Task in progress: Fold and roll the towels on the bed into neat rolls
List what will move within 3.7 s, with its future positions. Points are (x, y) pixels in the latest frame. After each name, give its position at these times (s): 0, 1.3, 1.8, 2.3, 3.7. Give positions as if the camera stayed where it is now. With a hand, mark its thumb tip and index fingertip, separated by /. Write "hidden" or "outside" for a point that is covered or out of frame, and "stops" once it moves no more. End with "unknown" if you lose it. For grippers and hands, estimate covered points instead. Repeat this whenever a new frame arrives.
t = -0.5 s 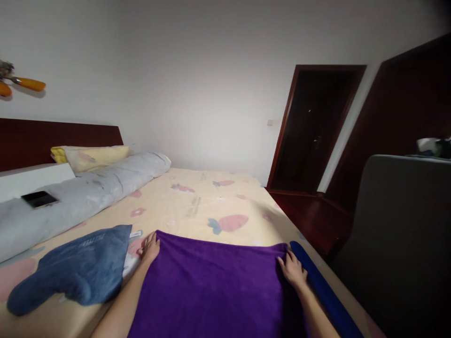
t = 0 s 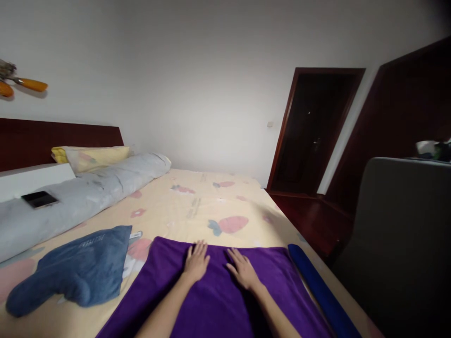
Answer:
left hand: (204, 255)/(204, 243) (110, 331)/(113, 315) unknown

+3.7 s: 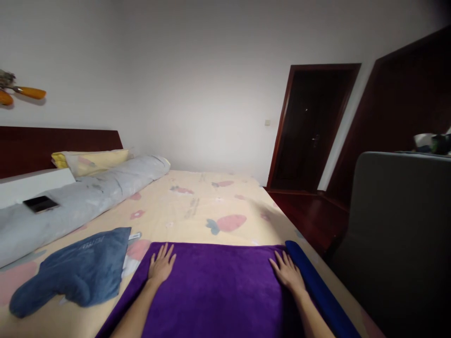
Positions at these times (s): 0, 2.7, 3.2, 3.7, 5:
purple towel: (218, 291) (219, 298) (218, 296) (214, 288) (207, 251)
left hand: (175, 256)/(173, 246) (216, 246)/(216, 245) (220, 242)/(218, 238) (201, 215)/(201, 215) (162, 207)/(161, 202)

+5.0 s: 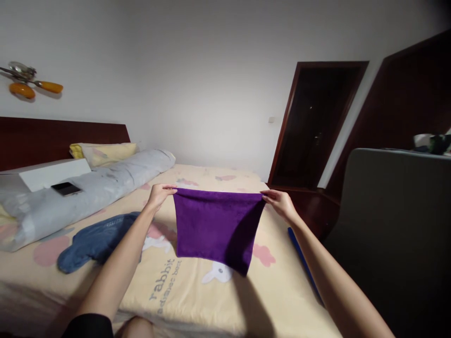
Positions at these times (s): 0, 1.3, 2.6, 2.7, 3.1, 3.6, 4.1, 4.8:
purple towel: (216, 227) (220, 198) (216, 256) (217, 256) (216, 259) (218, 258) (216, 261) (214, 261)
left hand: (178, 191)/(176, 188) (185, 173)/(181, 175) (191, 286)/(201, 272) (204, 283)/(212, 264) (187, 291)/(185, 270) (208, 263)/(212, 249) (184, 257)/(183, 246) (191, 236)/(188, 228)
right hand: (260, 196)/(260, 194) (259, 174)/(261, 178) (237, 285)/(232, 274) (219, 282)/(216, 265) (243, 296)/(246, 274) (210, 268)/(207, 252) (243, 260)/(250, 250) (238, 234)/(239, 229)

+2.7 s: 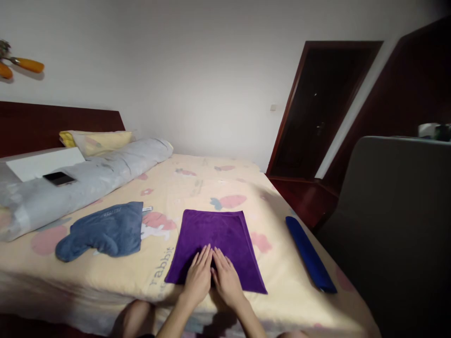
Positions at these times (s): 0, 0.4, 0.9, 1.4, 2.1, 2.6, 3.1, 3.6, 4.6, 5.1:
left hand: (203, 269)/(211, 252) (186, 276)/(184, 257) (207, 250)/(210, 237) (183, 244)/(182, 234) (190, 224)/(187, 217) (195, 223)/(192, 214) (197, 219)/(195, 213) (209, 224)/(209, 214) (205, 260)/(206, 246) (174, 280)/(183, 267)
right hand: (218, 267)/(214, 252) (240, 279)/(243, 260) (208, 255)/(206, 240) (240, 247)/(247, 237) (237, 223)/(238, 218) (234, 222)/(235, 215) (225, 223)/(228, 216) (221, 224)/(221, 215) (220, 260)/(222, 245) (252, 287)/(247, 272)

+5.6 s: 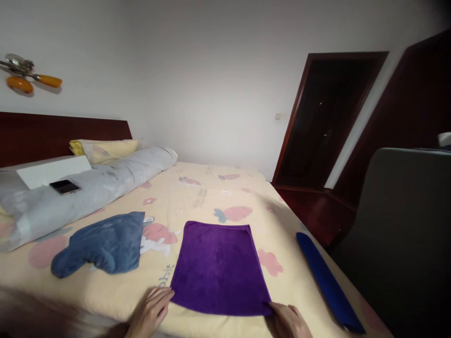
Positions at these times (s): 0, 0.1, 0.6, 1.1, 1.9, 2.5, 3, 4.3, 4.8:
purple towel: (218, 266) (219, 263) (218, 258) (218, 258) (219, 256) (218, 250) (218, 250) (218, 261) (217, 260)
left hand: (164, 300)/(177, 292) (166, 291)/(176, 285) (170, 275)/(181, 264) (210, 299)/(216, 276) (173, 280)/(179, 276) (199, 278)/(210, 262) (182, 275)/(190, 260) (179, 271)/(188, 257) (200, 285)/(206, 263)
right hand: (270, 312)/(265, 302) (269, 304)/(265, 297) (267, 286)/(260, 282) (226, 304)/(221, 281) (262, 285)/(258, 283) (228, 280)/(225, 263) (253, 281)/(249, 265) (259, 275)/(253, 263) (237, 287)/(234, 267)

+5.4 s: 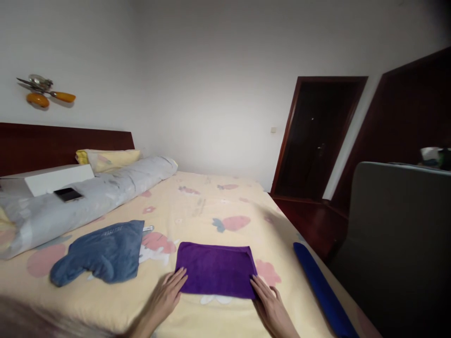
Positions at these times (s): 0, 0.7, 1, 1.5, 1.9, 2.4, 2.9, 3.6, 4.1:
purple towel: (216, 270) (216, 260) (216, 258) (216, 259) (215, 265) (213, 267) (213, 266) (213, 266) (219, 265)
left hand: (175, 291)/(189, 274) (182, 263)/(186, 251) (210, 278)/(215, 259) (179, 271)/(189, 258) (175, 271)/(184, 266) (176, 263)/(180, 257) (205, 277)/(211, 257) (179, 275)/(187, 255) (178, 274)/(190, 257)
right hand: (256, 298)/(249, 280) (251, 266)/(246, 258) (218, 276)/(215, 260) (251, 277)/(246, 262) (258, 281)/(249, 271) (254, 267)/(248, 261) (217, 275)/(215, 257) (246, 274)/(242, 258) (256, 272)/(248, 260)

